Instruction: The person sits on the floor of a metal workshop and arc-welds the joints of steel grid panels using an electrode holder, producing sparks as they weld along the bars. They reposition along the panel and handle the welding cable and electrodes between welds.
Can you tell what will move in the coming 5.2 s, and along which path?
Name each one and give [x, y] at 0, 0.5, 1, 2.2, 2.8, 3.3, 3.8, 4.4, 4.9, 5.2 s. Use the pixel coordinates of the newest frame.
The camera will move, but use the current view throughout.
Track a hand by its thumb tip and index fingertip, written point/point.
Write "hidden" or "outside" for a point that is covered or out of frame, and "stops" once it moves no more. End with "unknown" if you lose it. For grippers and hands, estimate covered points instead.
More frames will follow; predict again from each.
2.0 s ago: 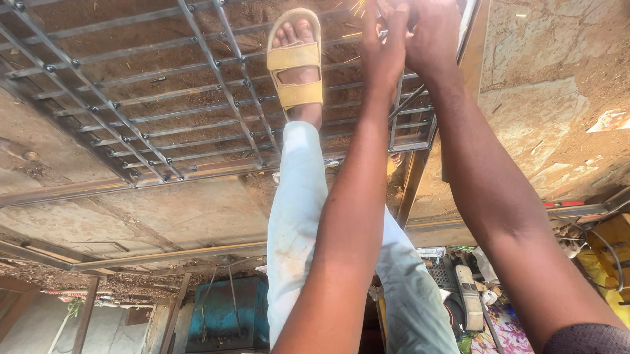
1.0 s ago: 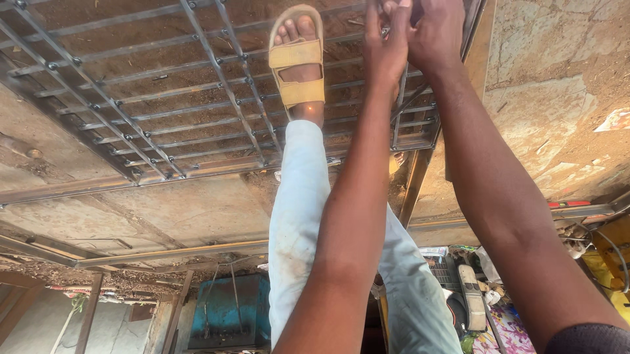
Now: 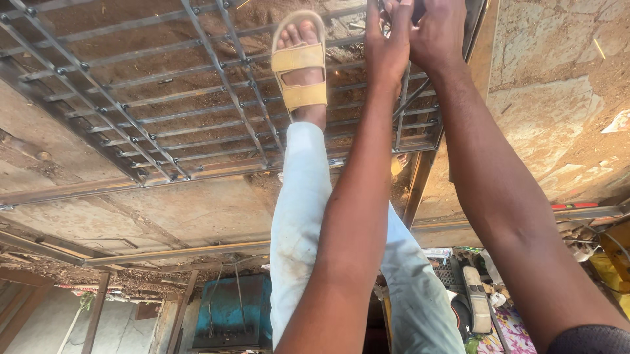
black welding electrode holder with cable: [417, 10] [419, 83] [499, 208] [495, 30] outside outside outside outside outside outside
left hand: outside [434, 113]/[396, 90] [504, 223]/[459, 200] [497, 102]/[468, 78] outside outside outside outside outside outside
right hand: [395, 13]/outside [417, 115]/[441, 86] [496, 225]/[499, 198] [523, 77]/[549, 3] outside outside outside outside outside outside

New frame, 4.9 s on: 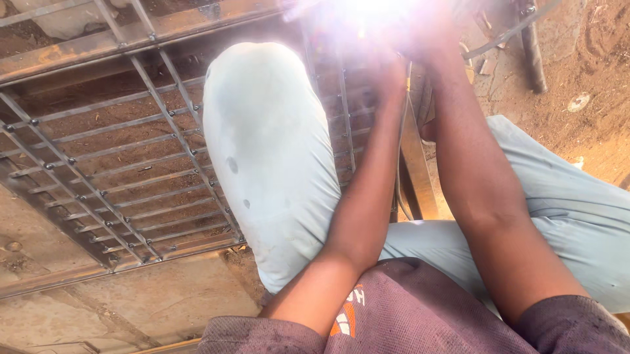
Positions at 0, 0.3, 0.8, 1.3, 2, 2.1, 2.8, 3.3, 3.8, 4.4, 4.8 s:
black welding electrode holder with cable: [374, 11] [382, 11] [382, 7] [384, 9] [354, 18] [333, 21] [331, 12] [333, 10] [335, 11] [335, 7] [336, 5]
left hand: [371, 22]/[359, 14] [368, 15]/[375, 14] [372, 14]/[356, 12] [377, 14]/[356, 16] [358, 38]/[340, 25] [348, 44]/[326, 35] [328, 26]/[314, 20] [324, 19]/[315, 14] [327, 21]/[313, 13] [333, 23]/[315, 14] [329, 17]/[312, 10]
right hand: [364, 22]/[382, 9] [363, 24]/[381, 10] [372, 23]/[384, 8] [370, 19]/outside [356, 38]/[359, 2] [344, 42]/[348, 1] [318, 25]/[325, 10] [321, 23]/[332, 10] [320, 21]/[333, 11] [322, 16]/outside [318, 17]/outside

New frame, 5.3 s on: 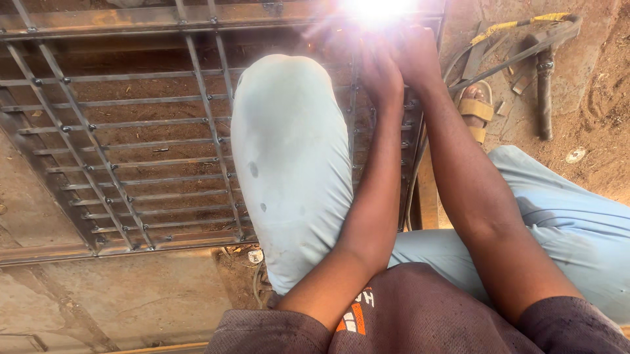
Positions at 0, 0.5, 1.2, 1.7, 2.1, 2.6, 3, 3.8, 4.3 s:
black welding electrode holder with cable: [366, 25] [348, 24] [364, 26] [362, 25] [363, 24] [363, 23] [366, 16] [372, 1] outside
left hand: [376, 32]/[360, 25] [357, 48]/[342, 44] [357, 35]/[354, 33] [353, 32]/[339, 31] [354, 29]/[340, 24] [354, 28]/[341, 28] [356, 29]/[341, 25] [353, 24]/[348, 4] unknown
right hand: [370, 33]/[381, 22] [357, 48]/[364, 13] [355, 37]/[367, 34] [352, 36]/[363, 23] [355, 32]/[374, 33] [353, 33]/[361, 15] [354, 30]/[365, 21] [375, 15]/outside outside

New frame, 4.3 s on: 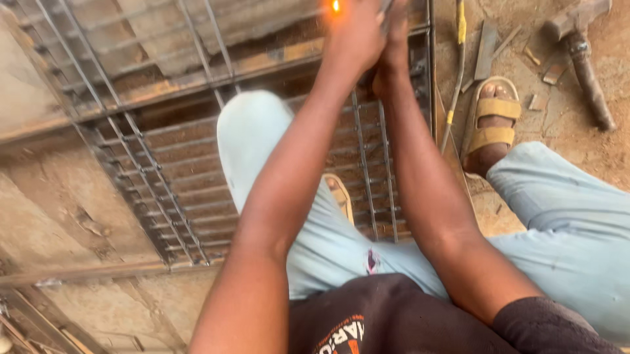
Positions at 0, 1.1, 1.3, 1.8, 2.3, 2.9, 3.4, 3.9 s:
black welding electrode holder with cable: [386, 8] [362, 25] [361, 26] [360, 24] hidden hidden hidden [373, 21]
right hand: outside [339, 11]/[357, 8] [336, 10]/[358, 4] [334, 5]/outside [335, 6]/outside [332, 7]/outside [335, 7]/[355, 0] [351, 2]/outside

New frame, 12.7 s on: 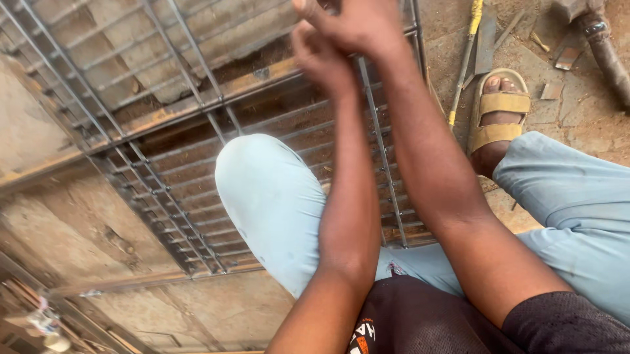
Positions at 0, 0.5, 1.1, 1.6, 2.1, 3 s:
black welding electrode holder with cable: [330, 5] outside outside outside hidden [213, 318]
left hand: outside/[320, 2] outside [390, 224]/[383, 206] outside outside outside

